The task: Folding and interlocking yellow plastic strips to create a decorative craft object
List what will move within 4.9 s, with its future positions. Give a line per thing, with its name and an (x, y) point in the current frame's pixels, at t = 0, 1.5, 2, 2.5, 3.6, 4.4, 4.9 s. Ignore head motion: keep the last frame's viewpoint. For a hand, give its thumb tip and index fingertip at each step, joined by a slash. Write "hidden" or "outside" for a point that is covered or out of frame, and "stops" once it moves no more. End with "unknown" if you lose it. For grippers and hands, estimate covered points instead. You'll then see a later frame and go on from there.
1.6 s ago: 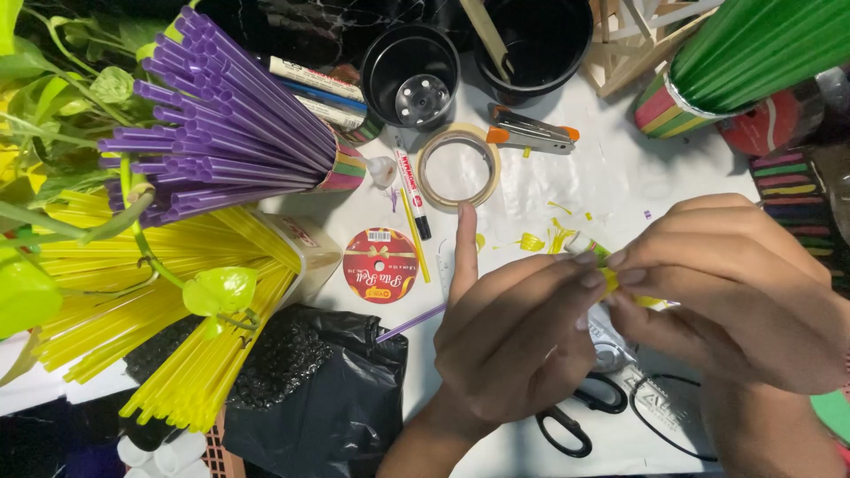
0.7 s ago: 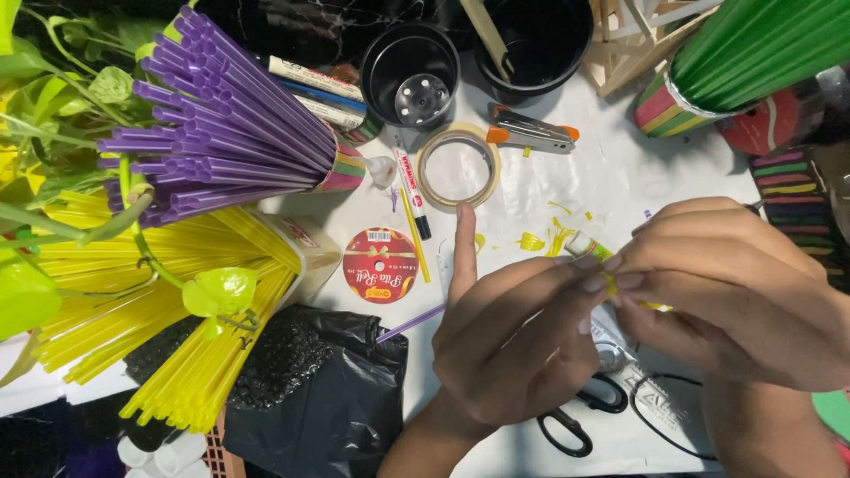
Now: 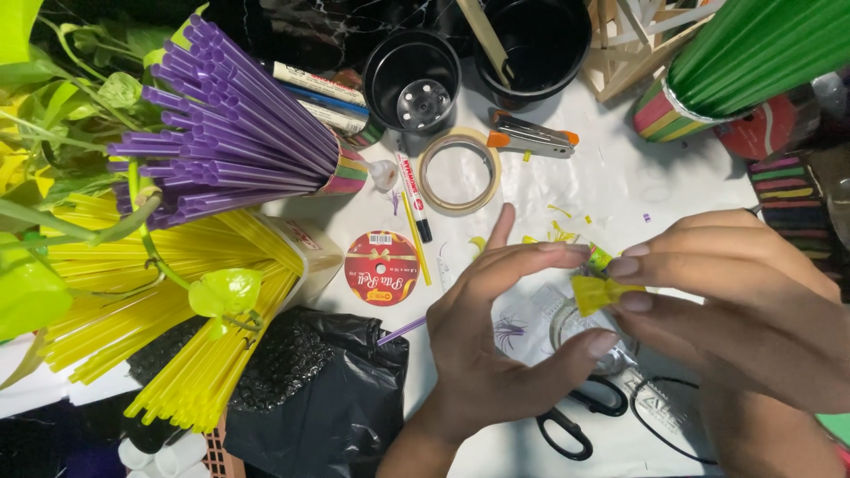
curled yellow plastic strip piece: (592, 293) (608, 264) (591, 267) (591, 265) (584, 272) (582, 267) (584, 261)
curled yellow plastic strip piece: (627, 288) (632, 280) (611, 291) (612, 293) (603, 295) hidden hidden
left hand: (606, 335)/(558, 256) (591, 287)/(581, 280) (577, 292)/(580, 293) (573, 292)/(572, 278) (585, 288)/(585, 274) (583, 286)/(584, 278) (584, 276)/(587, 278)
right hand: (626, 338)/(622, 297) (614, 313)/(658, 293) (604, 331)/(626, 296) (611, 327)/(626, 288) (606, 323)/(615, 294) (607, 316)/(603, 287) (610, 287)/(613, 280)

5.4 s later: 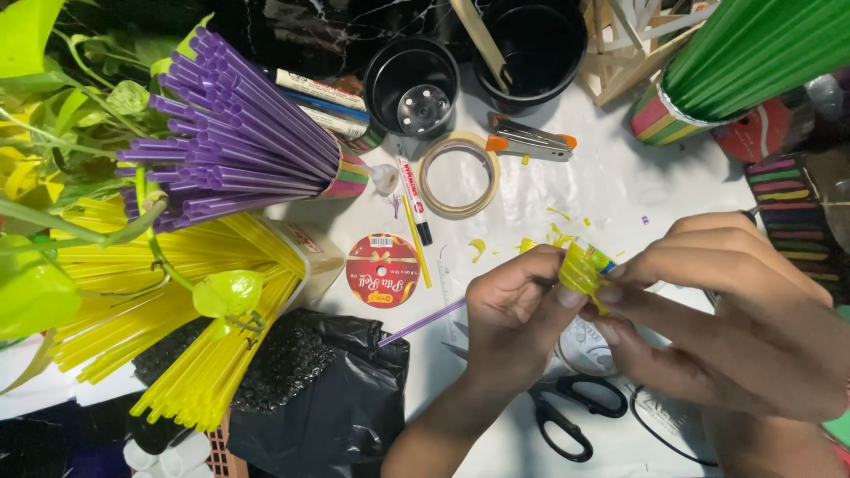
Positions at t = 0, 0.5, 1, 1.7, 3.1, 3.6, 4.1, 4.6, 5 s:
curled yellow plastic strip piece: (579, 271) (581, 271) (581, 276) (586, 285) (582, 273) (588, 279) (595, 261) (566, 259) (568, 244)
curled yellow plastic strip piece: (600, 300) (604, 301) (608, 301) hidden (602, 295) (607, 285) (612, 276) (598, 270) (588, 266)
left hand: (581, 286)/(584, 283) (587, 288)/(587, 274) (586, 296)/(585, 283) (580, 299)/(581, 283) (574, 288)/(571, 277) (585, 295)/(586, 285) (595, 297)/(593, 274) (582, 282)/(571, 247) (577, 273)/(579, 282)
right hand: (605, 325)/(599, 302) (612, 313)/(603, 296) (608, 316)/(611, 296) (614, 327)/(608, 297) (623, 285)/(619, 283) (628, 335)/(623, 287) (629, 274)/(623, 268) (595, 289)/(596, 271) (621, 264)/(606, 258)

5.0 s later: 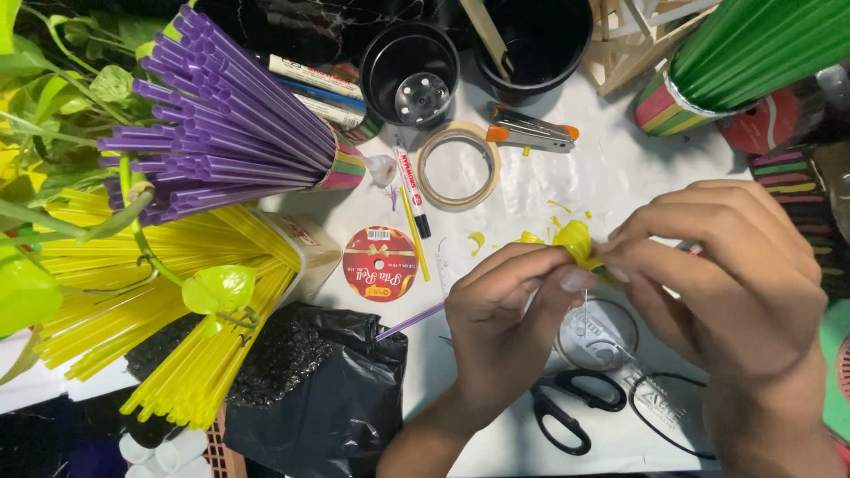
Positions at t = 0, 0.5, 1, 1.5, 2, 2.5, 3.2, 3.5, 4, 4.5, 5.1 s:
curled yellow plastic strip piece: (572, 240) (567, 239) (583, 252) (576, 248) (587, 247) (592, 241) (611, 238) (609, 222) (683, 278) (678, 274) (655, 237)
curled yellow plastic strip piece: (592, 263) (608, 264) (634, 265) (628, 273) (604, 298) (605, 276) (622, 264) (605, 272) (576, 284) (578, 260) (562, 271)
left hand: (581, 271)/(583, 280) (562, 255)/(594, 266) (567, 262)/(581, 262) (559, 259)/(570, 257) (569, 261)/(576, 258) (590, 285)/(588, 246) (559, 275)/(577, 256) (559, 261)/(574, 234) (573, 309)/(565, 277) (574, 288)/(570, 260) (541, 282)/(549, 272)
right hand: (627, 262)/(611, 255) (632, 259)/(616, 248) (605, 268)/(607, 243) (614, 268)/(601, 243) (608, 266)/(593, 279) (607, 260)/(639, 233) (601, 272)/(603, 241) (600, 237)/(607, 237) (650, 294)/(669, 278) (646, 293)/(678, 270) (630, 252)/(644, 239)

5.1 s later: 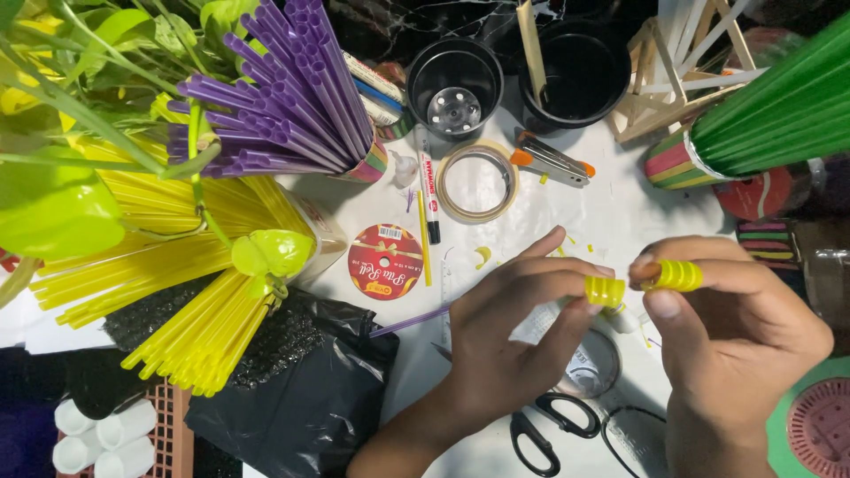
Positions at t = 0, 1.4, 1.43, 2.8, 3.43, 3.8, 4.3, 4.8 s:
curled yellow plastic strip piece: (677, 275) (696, 305) (691, 307) (716, 325) (661, 306) (650, 298) (648, 293) (640, 287)
curled yellow plastic strip piece: (604, 291) (600, 268) (602, 268) (631, 301) (630, 302) (624, 298) (622, 289) (618, 282)
left hand: (584, 298)/(591, 290) (592, 300)/(607, 270) (590, 299)/(606, 271) (598, 324)/(612, 312) (616, 335)/(614, 311) (614, 336)/(610, 307) (612, 331)/(615, 308) (610, 325)/(610, 301)
right hand: (653, 285)/(665, 275) (669, 309)/(645, 291) (669, 311)/(649, 296) (690, 338)/(711, 314) (649, 318)/(662, 293) (638, 308)/(661, 286) (631, 300)/(667, 283) (627, 291)/(662, 277)

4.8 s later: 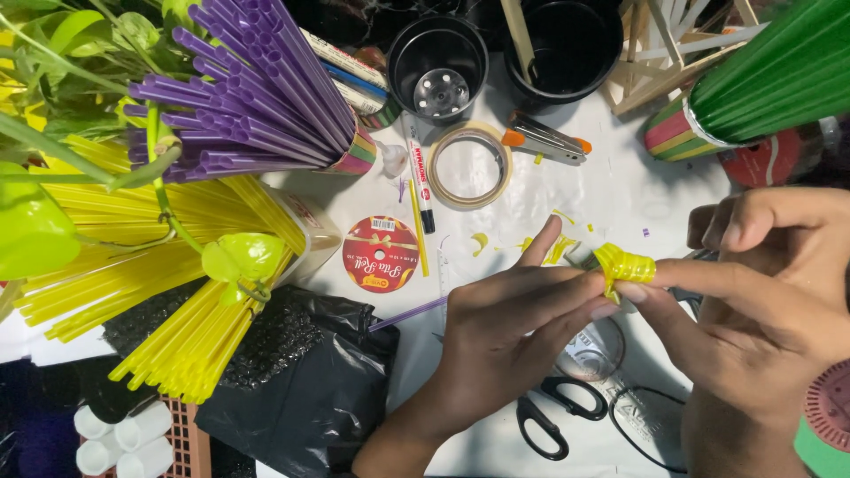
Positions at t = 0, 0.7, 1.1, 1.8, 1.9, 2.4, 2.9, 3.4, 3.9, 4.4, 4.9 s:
curled yellow plastic strip piece: (636, 268) (634, 264) (636, 266) (625, 255) (623, 255) (611, 244) (607, 249) (608, 249) (616, 248) (619, 243) (612, 237)
curled yellow plastic strip piece: (610, 266) (606, 260) (614, 264) (604, 256) (604, 257) (597, 247) (591, 250) (593, 259) (599, 255) (598, 251) (591, 244)
left hand: (603, 311)/(601, 287) (599, 300)/(600, 279) (607, 302)/(606, 285) (593, 294)/(603, 273) (595, 295)/(601, 275) (581, 278)/(596, 259) (580, 277)/(586, 264) (584, 285)/(598, 260) (588, 288)/(598, 263) (590, 290)/(589, 263) (586, 282)/(585, 256)
right hand: (623, 273)/(659, 257) (615, 270)/(655, 255) (621, 279)/(649, 260) (611, 276)/(635, 251) (611, 277)/(632, 256) (600, 261)/(618, 240) (610, 264)/(625, 244) (613, 261)/(624, 247) (616, 254)/(624, 244) (619, 247)/(627, 238) (608, 241)/(621, 235)

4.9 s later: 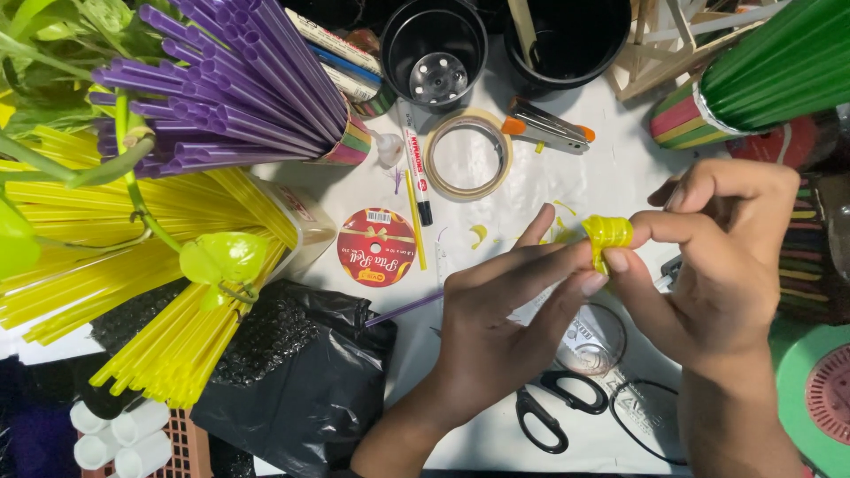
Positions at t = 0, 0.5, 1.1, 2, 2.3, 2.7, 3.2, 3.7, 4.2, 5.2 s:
curled yellow plastic strip piece: (616, 231) (610, 229) (614, 227) (632, 247) (636, 224) (664, 259) (633, 246) (625, 260) (621, 279) (631, 299)
curled yellow plastic strip piece: (595, 240) (590, 237) (590, 230) (602, 244) (501, 207) (546, 225) (510, 221) (532, 234) (529, 252) hidden
left hand: (590, 280)/(589, 253) (586, 268)/(593, 243) (583, 267)/(591, 246) (593, 278)/(587, 256) (496, 228)/(498, 216) (530, 258)/(540, 223) (539, 269)/(567, 241) (576, 274)/(580, 261) (578, 299)/(570, 287) (601, 329)/(573, 208)
right hand: (612, 235)/(626, 230) (609, 232)/(624, 221) (615, 230)/(632, 223) (621, 252)/(640, 238) (630, 245)/(657, 238) (656, 280)/(663, 273) (620, 255)/(640, 249) (619, 276)/(631, 265) (622, 335)/(590, 291) (621, 324)/(626, 308)

